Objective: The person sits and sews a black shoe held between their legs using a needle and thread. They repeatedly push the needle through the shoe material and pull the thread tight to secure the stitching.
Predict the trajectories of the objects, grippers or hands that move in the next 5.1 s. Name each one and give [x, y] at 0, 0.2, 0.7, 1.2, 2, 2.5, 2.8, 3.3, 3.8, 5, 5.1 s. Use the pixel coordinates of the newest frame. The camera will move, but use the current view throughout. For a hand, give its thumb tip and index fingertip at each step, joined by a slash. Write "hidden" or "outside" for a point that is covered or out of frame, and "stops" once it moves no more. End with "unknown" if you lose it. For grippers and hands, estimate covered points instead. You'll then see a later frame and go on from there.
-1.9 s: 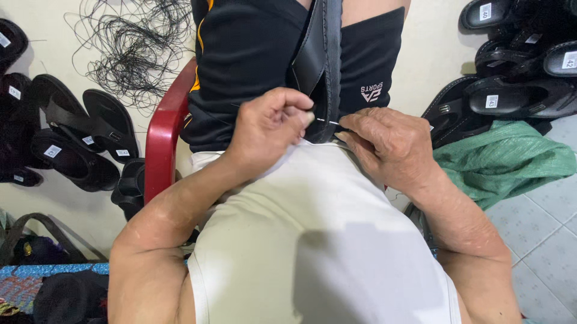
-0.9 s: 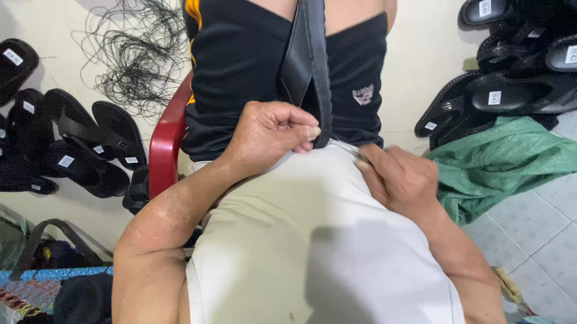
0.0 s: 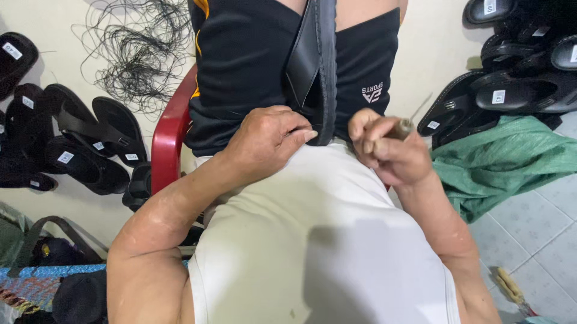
black leather sandal: [319, 63] [319, 63] [319, 63] [319, 63] [319, 63] [319, 63] [317, 63] [337, 53] [316, 78] [313, 97] [312, 99]
wooden-handled stitching awl: [405, 128] [389, 118] [493, 59] [458, 104] [392, 127] [356, 109] [332, 109] [332, 138] [336, 136] [340, 151] [338, 150]
black sewing thread: [332, 137] [310, 133] [358, 108] [292, 118] [356, 123] [251, 113] hidden hidden hidden hidden hidden
left hand: [311, 129]/[312, 129] [305, 140]/[304, 144] [300, 123]/[289, 139] [275, 136]/[250, 74] [314, 128]/[325, 119] [99, 115]/[80, 113] [293, 92]/[284, 46] [305, 83]/[303, 73] [292, 103]/[304, 98] [313, 159]/[308, 125] [313, 160]/[309, 125]
right hand: [374, 150]/[368, 151] [359, 145]/[342, 140] [445, 60]/[456, 64] [423, 98]/[424, 105] [348, 136]/[359, 150] [327, 108]/[333, 93] [318, 112]/[342, 124] [327, 126]/[333, 111] [313, 134]/[323, 108] [351, 159]/[339, 151] [353, 160]/[336, 150]

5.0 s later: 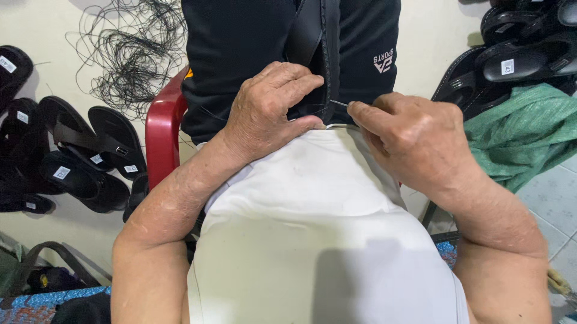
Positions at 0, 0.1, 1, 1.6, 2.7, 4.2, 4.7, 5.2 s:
wooden-handled stitching awl: [355, 108] [353, 108] [349, 106] [344, 105] [402, 122] [445, 86] [406, 76] [397, 101]
black sewing thread: hidden hidden hidden [312, 101] [332, 114] [298, 96] [315, 93] [269, 95]
left hand: [326, 124]/[318, 79] [327, 123]/[320, 80] [314, 115]/[304, 120] [309, 109]/[316, 104] [313, 98]/[316, 100] [283, 129]/[280, 68] [299, 99]/[302, 115] [179, 75]/[183, 70]
right hand: [369, 116]/[354, 108] [371, 118]/[351, 107] [351, 105]/[347, 102] [344, 108]/[340, 101] [361, 138]/[362, 135] [398, 82]/[390, 85] [372, 85]/[376, 105] [407, 110]/[387, 88]

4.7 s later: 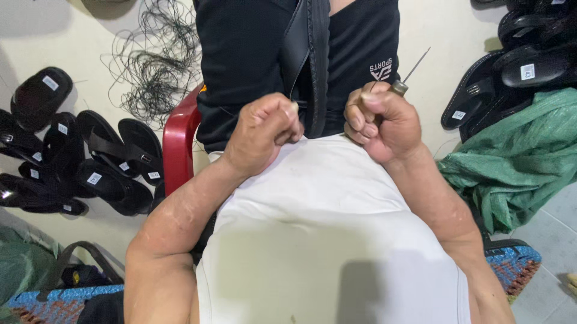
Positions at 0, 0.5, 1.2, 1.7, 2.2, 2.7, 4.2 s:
wooden-handled stitching awl: [398, 88] [386, 113] [351, 114] [349, 111] [334, 110] [340, 112] [349, 112]
black sewing thread: [311, 106] [267, 109] [303, 111] [304, 110] [305, 110] [306, 109] hidden
left hand: [295, 112]/[299, 127] [185, 94]/[188, 90] [319, 129]/[314, 87] [322, 128]/[317, 89] [315, 125]/[309, 88] [306, 115]/[306, 107] [321, 127]/[316, 89]
right hand: [366, 97]/[370, 116] [394, 122]/[378, 100] [372, 115]/[348, 115] [354, 111]/[346, 115] [333, 109]/[325, 112] [338, 110]/[333, 106] [354, 119]/[346, 116]

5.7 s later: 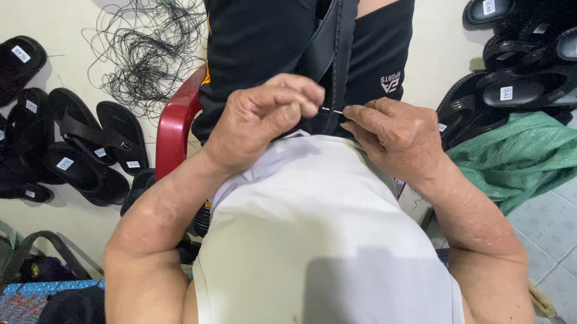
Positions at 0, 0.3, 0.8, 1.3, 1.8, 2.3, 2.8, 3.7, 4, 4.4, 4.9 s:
wooden-handled stitching awl: [350, 114] [351, 113] [366, 128] [368, 136] [419, 129] [431, 81] [539, 76] [403, 118] [391, 123] [359, 118] [368, 113]
black sewing thread: [317, 108] [320, 106] [332, 115] [323, 123] [351, 134] [344, 116] [306, 108] [350, 125] [275, 107] [316, 112] [324, 110]
left hand: [299, 107]/[315, 109] [315, 103]/[316, 90] [317, 119]/[324, 114] [307, 123]/[310, 116] [314, 119]/[313, 120] [315, 121]/[311, 130] [181, 67]/[179, 55] [332, 116]/[345, 109] [149, 74]/[153, 70] [314, 133]/[309, 105] [332, 136]/[333, 88]
right hand: [352, 117]/[345, 114] [351, 116]/[345, 112] [365, 133]/[364, 125] [339, 127]/[343, 124] [380, 139]/[369, 138] [390, 72]/[387, 78] [516, 63]/[515, 59] [360, 118]/[368, 139] [394, 129]/[389, 107] [362, 123]/[355, 118] [375, 118]/[362, 113]

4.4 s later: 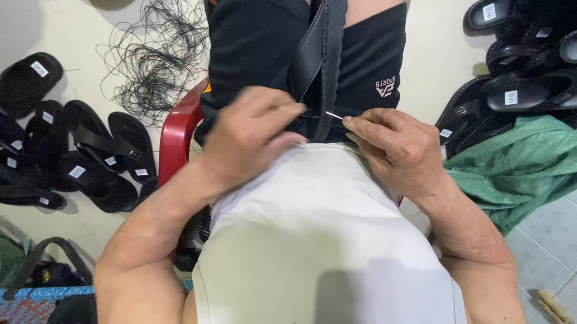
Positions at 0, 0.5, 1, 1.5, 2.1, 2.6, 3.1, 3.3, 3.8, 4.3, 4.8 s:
wooden-handled stitching awl: [352, 121] [360, 117] [344, 112] [345, 111] [347, 109] [359, 120] [370, 133] [379, 135] [362, 130] [410, 114] [453, 55]
black sewing thread: [308, 115] [318, 115] [315, 111] [312, 107] [315, 108] [327, 113] [317, 113] [332, 121] [317, 114] [350, 121] [352, 93]
left hand: [306, 136]/[301, 108] [327, 139]/[325, 92] [321, 136]/[320, 91] [313, 125]/[306, 128] [309, 110]/[309, 104] [314, 122]/[321, 117] [299, 113]/[304, 111] [315, 110]/[315, 122] [303, 103]/[301, 119] [309, 126]/[307, 130] [307, 112]/[300, 127]
right hand: [355, 126]/[347, 121] [367, 121]/[354, 116] [338, 112]/[329, 110] [343, 112]/[344, 107] [346, 114]/[343, 110] [360, 127]/[359, 122] [341, 126]/[344, 119] [345, 157]/[345, 153] [328, 121]/[333, 124] [373, 133]/[359, 132] [419, 47]/[407, 52]

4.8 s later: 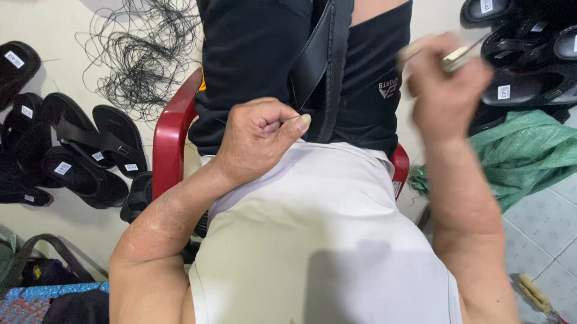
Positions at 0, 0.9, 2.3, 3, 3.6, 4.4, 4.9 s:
wooden-handled stitching awl: [453, 59] [405, 99] [357, 118] [343, 107] [349, 107] [347, 108] [366, 123]
black sewing thread: [352, 97] [342, 120] [318, 114] [316, 128] [313, 143] [317, 106] [333, 115]
left hand: [307, 119]/[299, 133] [294, 135]/[302, 144] [324, 137]/[321, 96] [316, 127]/[316, 93] [311, 166]/[302, 168] [310, 109]/[307, 95] [320, 118]/[313, 98]
right hand: [419, 50]/[407, 55] [383, 99]/[361, 98] [368, 116]/[352, 116] [346, 107]/[331, 108] [346, 110]/[346, 105] [347, 114]/[343, 108] [366, 131]/[364, 122]

